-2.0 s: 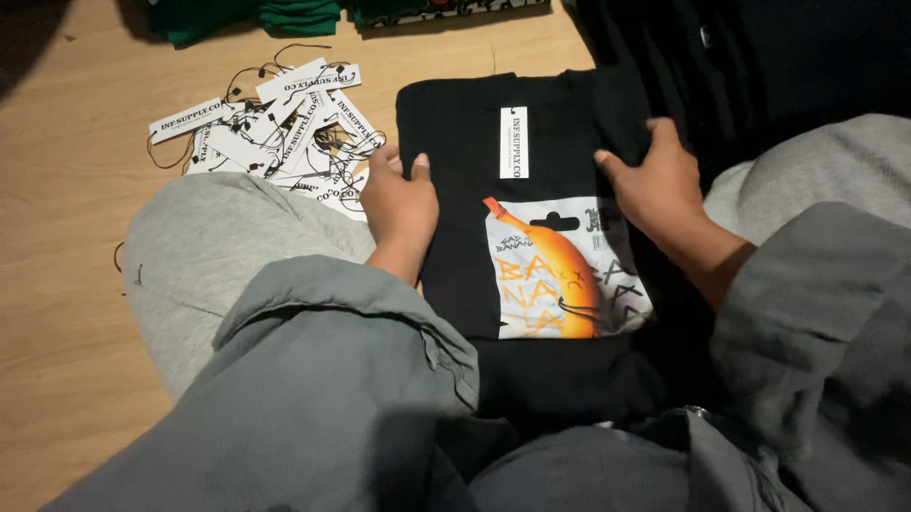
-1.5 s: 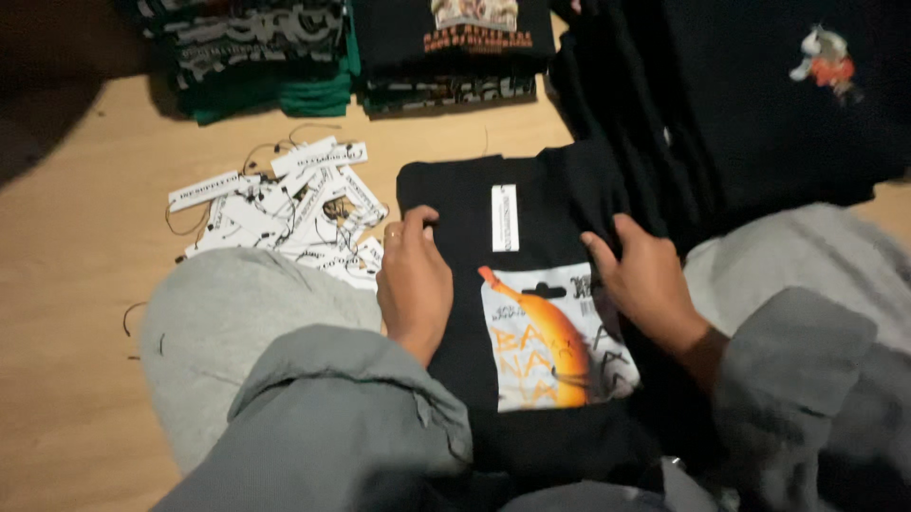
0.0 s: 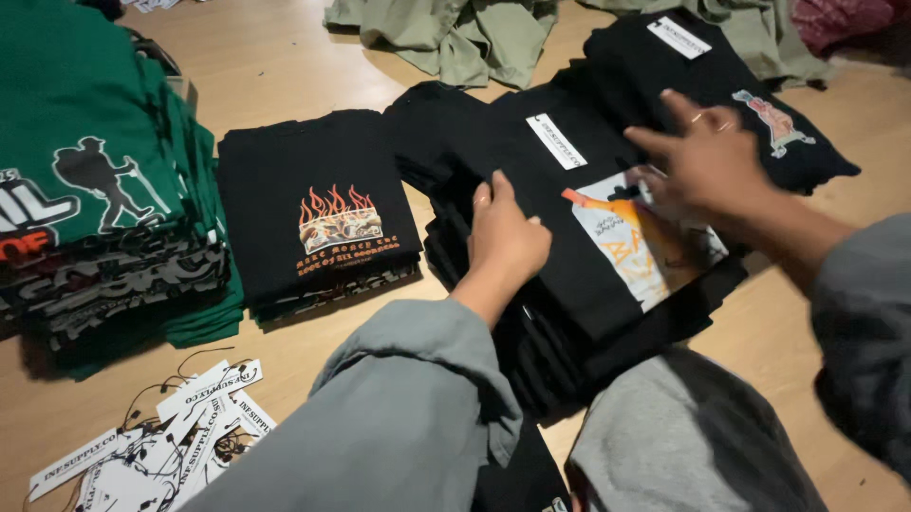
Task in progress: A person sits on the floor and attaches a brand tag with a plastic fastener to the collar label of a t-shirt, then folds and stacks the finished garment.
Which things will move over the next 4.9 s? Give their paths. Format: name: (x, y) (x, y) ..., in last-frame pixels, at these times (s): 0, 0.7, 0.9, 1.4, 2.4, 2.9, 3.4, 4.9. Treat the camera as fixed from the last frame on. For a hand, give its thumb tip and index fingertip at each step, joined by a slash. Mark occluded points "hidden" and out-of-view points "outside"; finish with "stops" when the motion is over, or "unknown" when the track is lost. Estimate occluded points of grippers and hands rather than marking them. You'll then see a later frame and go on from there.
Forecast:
black t-shirt with banana print: (591, 213) (611, 197) stops
left hand: (533, 219)/(495, 174) (454, 435)/(396, 398) (461, 483)/(419, 424) (358, 481)/(373, 467) (413, 499)/outside (400, 484)/outside (298, 458)/(330, 468) (374, 472)/(371, 501)
right hand: (632, 175)/(631, 131) (508, 392)/(472, 344) outside/(451, 443) outside/(440, 447) (427, 510)/(410, 448) (462, 465)/(450, 472) (465, 465)/(467, 467) (477, 458)/(474, 456)

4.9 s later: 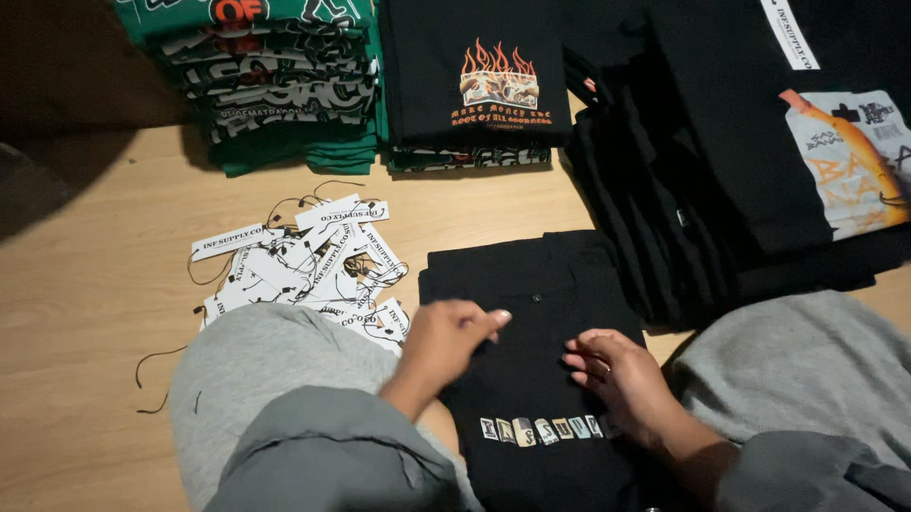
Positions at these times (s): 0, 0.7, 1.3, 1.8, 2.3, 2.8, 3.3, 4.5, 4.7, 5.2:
white brand hang tag with black string: hidden hidden hidden hidden hidden hidden (373, 244) (444, 272) (514, 370) (508, 377)
left hand: (505, 314)/(494, 339) (426, 284)/(425, 301) (400, 273)/(337, 251) (403, 285)/(423, 266) (382, 258)/(351, 230) (404, 322)/(390, 303) (353, 231)/(332, 231) (422, 245)/(423, 244) (512, 332)/(514, 328) (510, 337)/(508, 337)
right hand: (585, 339)/(581, 337) (580, 343)/(575, 346) (581, 345)/(578, 349) (582, 344)/(576, 347) (581, 343)/(574, 347) (581, 346)/(575, 346) (581, 342)/(574, 346) (476, 270)/(453, 282) (512, 316)/(489, 337) (552, 356)/(538, 344)

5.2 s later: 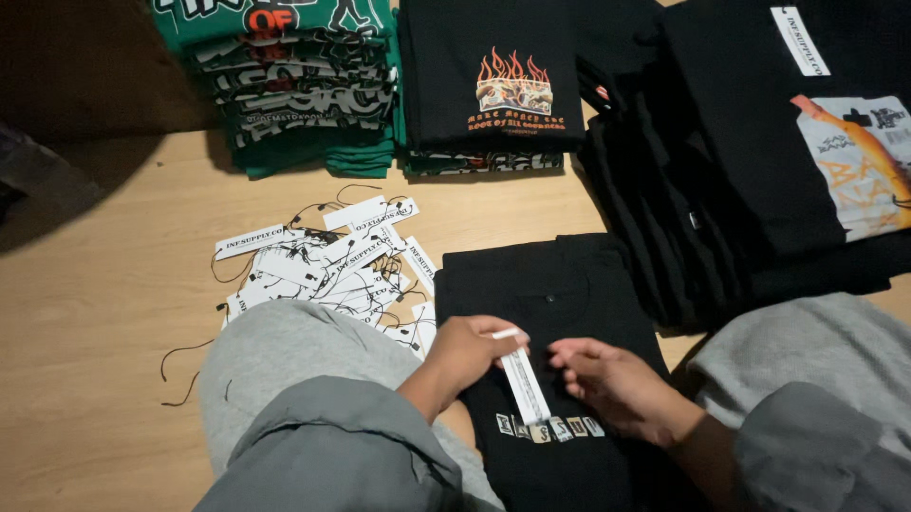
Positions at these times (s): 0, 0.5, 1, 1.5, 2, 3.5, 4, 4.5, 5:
white brand hang tag with black string: (521, 378) (498, 339) (497, 345) (495, 336) (493, 378) (493, 351) (495, 372) stops
left hand: (525, 338)/(522, 339) (488, 293)/(497, 305) (494, 314)/(490, 311) (547, 353)/(554, 322) (531, 338)/(531, 337) (515, 313)/(512, 319) (541, 286)/(538, 289) stops
right hand: (565, 358)/(551, 347) (601, 320)/(594, 312) (624, 319)/(630, 304) (553, 348)/(558, 334) (546, 350)/(549, 340) (551, 294)/(557, 293) (557, 297)/(551, 295) (556, 292)/(560, 293) (557, 292)/(558, 292)

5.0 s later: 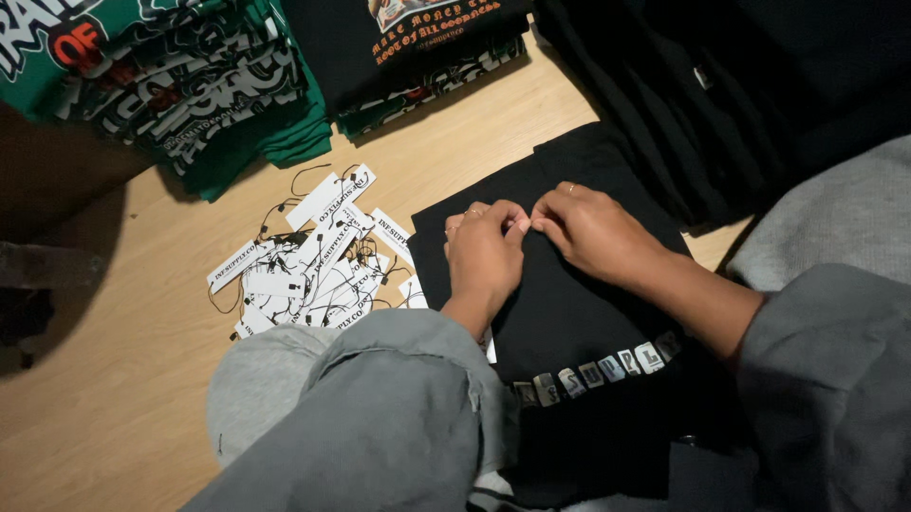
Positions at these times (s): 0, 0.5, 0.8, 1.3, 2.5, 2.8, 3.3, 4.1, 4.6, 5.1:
white brand hang tag with black string: (491, 336) (491, 335) (491, 346) (464, 299) (489, 345) (485, 340) (487, 342) (488, 348) (488, 347) hidden

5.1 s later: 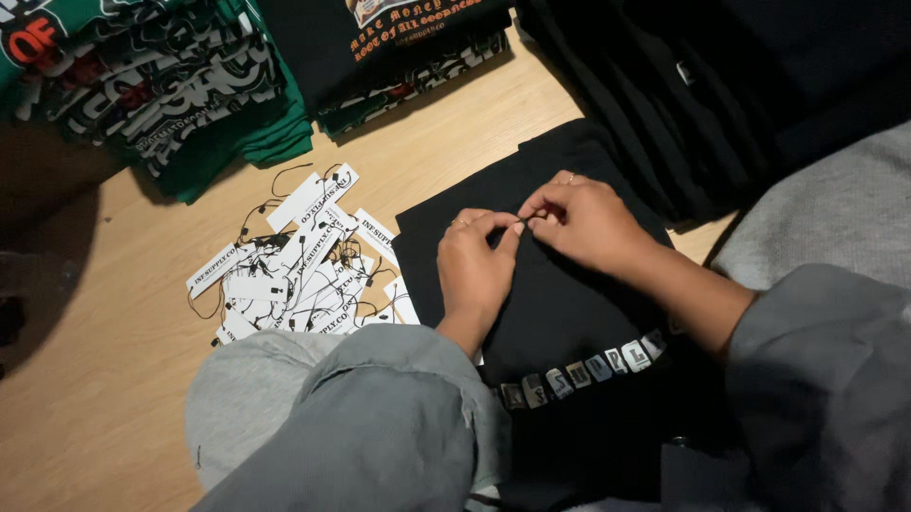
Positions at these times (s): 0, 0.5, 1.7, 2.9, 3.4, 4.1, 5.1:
white brand hang tag with black string: hidden hidden hidden hidden (495, 240) (526, 284) (512, 271)
left hand: (515, 227)/(515, 226) (512, 232)/(514, 231) (511, 232)/(509, 231) (509, 231)/(509, 234) (509, 228)/(510, 233) (505, 287)/(482, 256) (524, 300)/(507, 260)
right hand: (533, 225)/(530, 217) (533, 226)/(529, 217) (528, 227)/(530, 221) (550, 191)/(548, 193) (627, 102)/(619, 105) (571, 265)/(573, 255) (561, 237)/(536, 231)

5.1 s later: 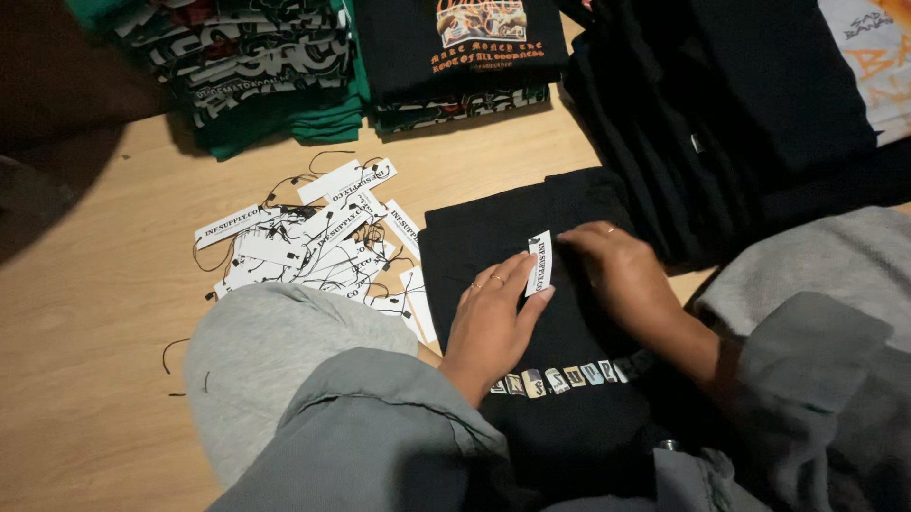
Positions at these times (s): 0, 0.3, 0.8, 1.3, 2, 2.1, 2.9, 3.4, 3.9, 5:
left hand: (547, 291)/(532, 260) (542, 288)/(529, 258) (539, 285)/(531, 259) (538, 286)/(529, 260) (537, 284)/(528, 260) (539, 286)/(528, 260) (533, 279)/(524, 257) (530, 275)/(525, 256) (530, 274)/(525, 257) (576, 325)/(538, 256)
right hand: (579, 251)/(559, 242) (553, 291)/(550, 259) (558, 282)/(563, 274) (548, 288)/(557, 286) (547, 300)/(556, 287) (548, 305)/(557, 285) (536, 308)/(552, 287) (525, 296)/(534, 279) (527, 303)/(550, 290) (565, 314)/(548, 262)

